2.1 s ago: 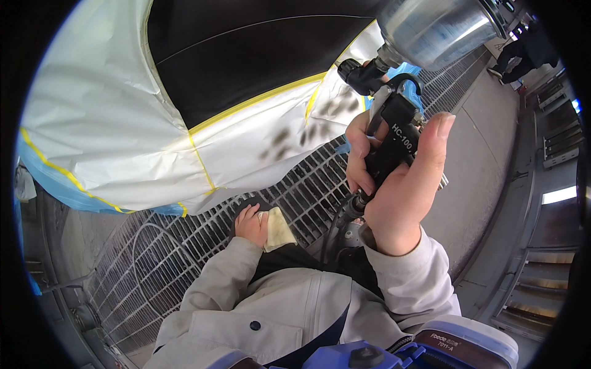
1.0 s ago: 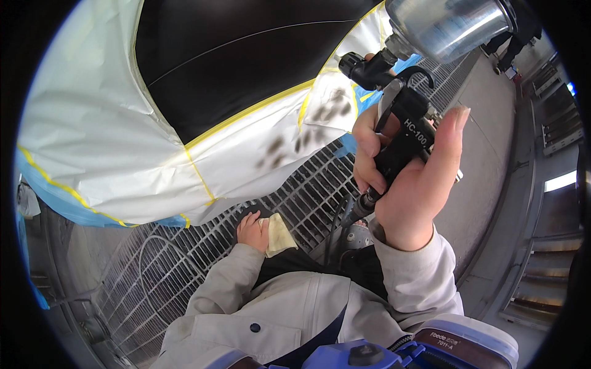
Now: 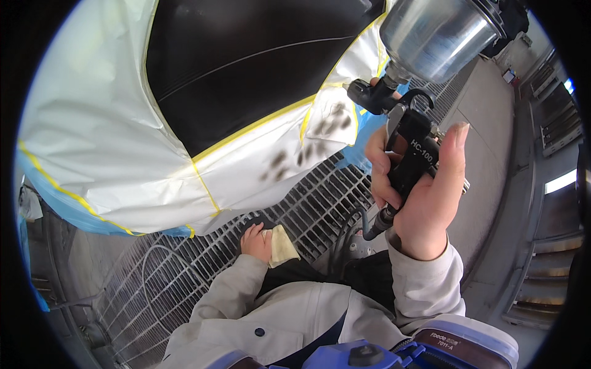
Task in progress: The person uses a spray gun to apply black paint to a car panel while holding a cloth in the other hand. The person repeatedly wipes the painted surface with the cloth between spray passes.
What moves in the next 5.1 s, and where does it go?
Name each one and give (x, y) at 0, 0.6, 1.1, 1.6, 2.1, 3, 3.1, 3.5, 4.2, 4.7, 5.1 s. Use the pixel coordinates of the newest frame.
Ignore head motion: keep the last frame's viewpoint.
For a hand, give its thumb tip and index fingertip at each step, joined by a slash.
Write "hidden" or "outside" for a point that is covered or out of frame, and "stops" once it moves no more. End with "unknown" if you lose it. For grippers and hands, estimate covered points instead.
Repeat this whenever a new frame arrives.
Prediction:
black spray gun with metal cup: (412, 120) (421, 103) (437, 95) (448, 87) (429, 76) (418, 50) (415, 50) (426, 42) (464, 63) (470, 69) (450, 64)
right hand: (469, 117)/(379, 125) (482, 95)/(385, 108) (494, 91)/(401, 103) (500, 84)/(416, 102) (491, 61)/(392, 91) (488, 40)/(380, 67) (481, 36)/(373, 60) (492, 36)/(377, 50) (523, 71)/(423, 65) (523, 78)/(436, 75) (507, 68)/(412, 88)

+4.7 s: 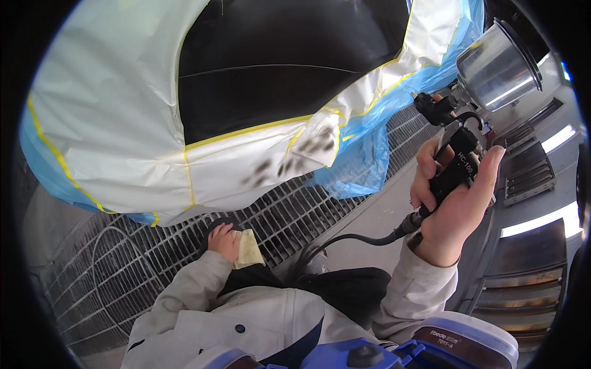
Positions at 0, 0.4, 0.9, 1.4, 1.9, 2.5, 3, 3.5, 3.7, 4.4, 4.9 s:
black spray gun with metal cup: (464, 135) (452, 130) (459, 133) (455, 135) (460, 138) (454, 145) (455, 144) (453, 150) (449, 152) (443, 162) (438, 166)
right hand: (502, 149)/(436, 132) (492, 142)/(418, 139) (494, 140)/(426, 154) (487, 139)/(430, 153) (494, 146)/(427, 139) (484, 150)/(425, 167) (481, 148)/(427, 164) (478, 154)/(430, 164) (473, 156)/(426, 170) (468, 161)/(425, 176) (465, 168)/(420, 177)

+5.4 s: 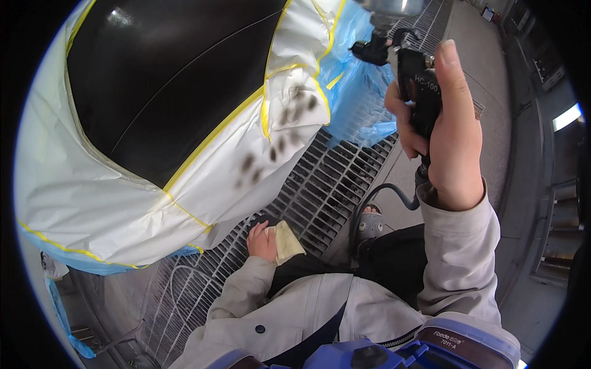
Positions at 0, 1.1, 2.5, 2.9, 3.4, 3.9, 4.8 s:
black spray gun with metal cup: (412, 63) (411, 63) (397, 75) (392, 76) (382, 86) (375, 87) (334, 91)
right hand: (452, 35)/(385, 80) (462, 44)/(369, 57) (446, 48)/(358, 72) (452, 46)/(356, 78) (450, 46)/(341, 76) (437, 39)/(334, 71) (388, 38)/(296, 88)

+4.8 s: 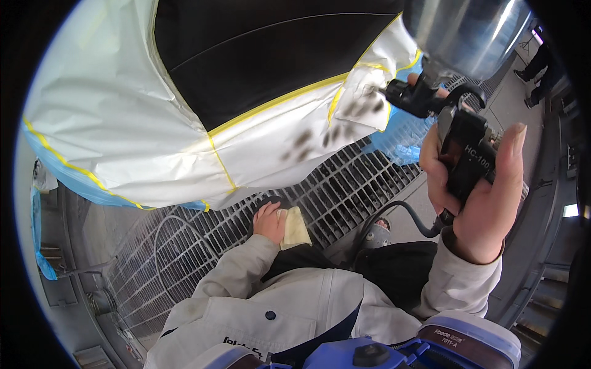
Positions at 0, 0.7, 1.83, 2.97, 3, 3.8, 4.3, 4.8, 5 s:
black spray gun with metal cup: (464, 122) (429, 122) (448, 95) (456, 126) (453, 126) (441, 127) (442, 131) (453, 134) (468, 133)
right hand: (521, 114)/(422, 98) (494, 106)/(393, 99) (515, 100)/(412, 115) (523, 125)/(429, 137) (519, 124)/(417, 125) (490, 125)/(400, 143) (483, 130)/(402, 110) (509, 135)/(420, 135) (524, 136)/(430, 141)

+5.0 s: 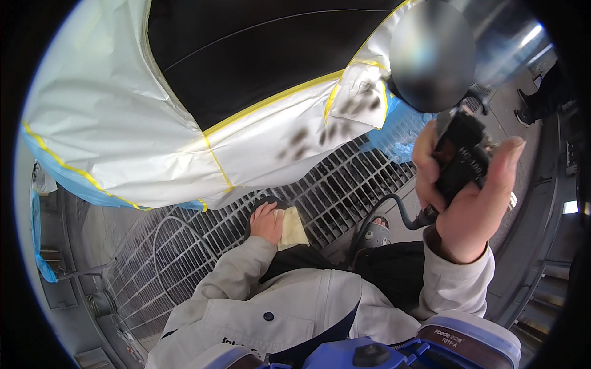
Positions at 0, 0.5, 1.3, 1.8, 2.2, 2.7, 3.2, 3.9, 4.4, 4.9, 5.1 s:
black spray gun with metal cup: (464, 125) (449, 134) (486, 125) (429, 154) (426, 170) (443, 161) (498, 72) (505, 64) (477, 80) (491, 94) (488, 86)
pale yellow cloth: (292, 228) (293, 228) (292, 226) (339, 230) (359, 240) (330, 236) hidden hidden hidden hidden hidden
right hand: (522, 127)/(425, 135) (506, 126)/(413, 131) (533, 141)/(453, 102) (473, 174)/(396, 174) (465, 193)/(400, 155) (489, 178)/(412, 160) (525, 73)/(478, 75) (542, 70)/(513, 69) (511, 83)/(471, 83) (513, 122)/(487, 96) (505, 106)/(475, 88)

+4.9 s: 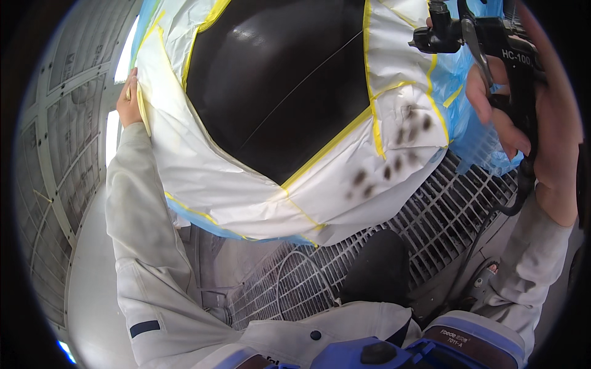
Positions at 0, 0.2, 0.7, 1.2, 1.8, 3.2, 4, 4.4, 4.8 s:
black spray gun with metal cup: (494, 44) (484, 36) (463, 27) hidden hidden hidden hidden hidden hidden
right hand: (542, 65)/(495, 50) (520, 48)/(476, 51) outside/(416, 34) unknown

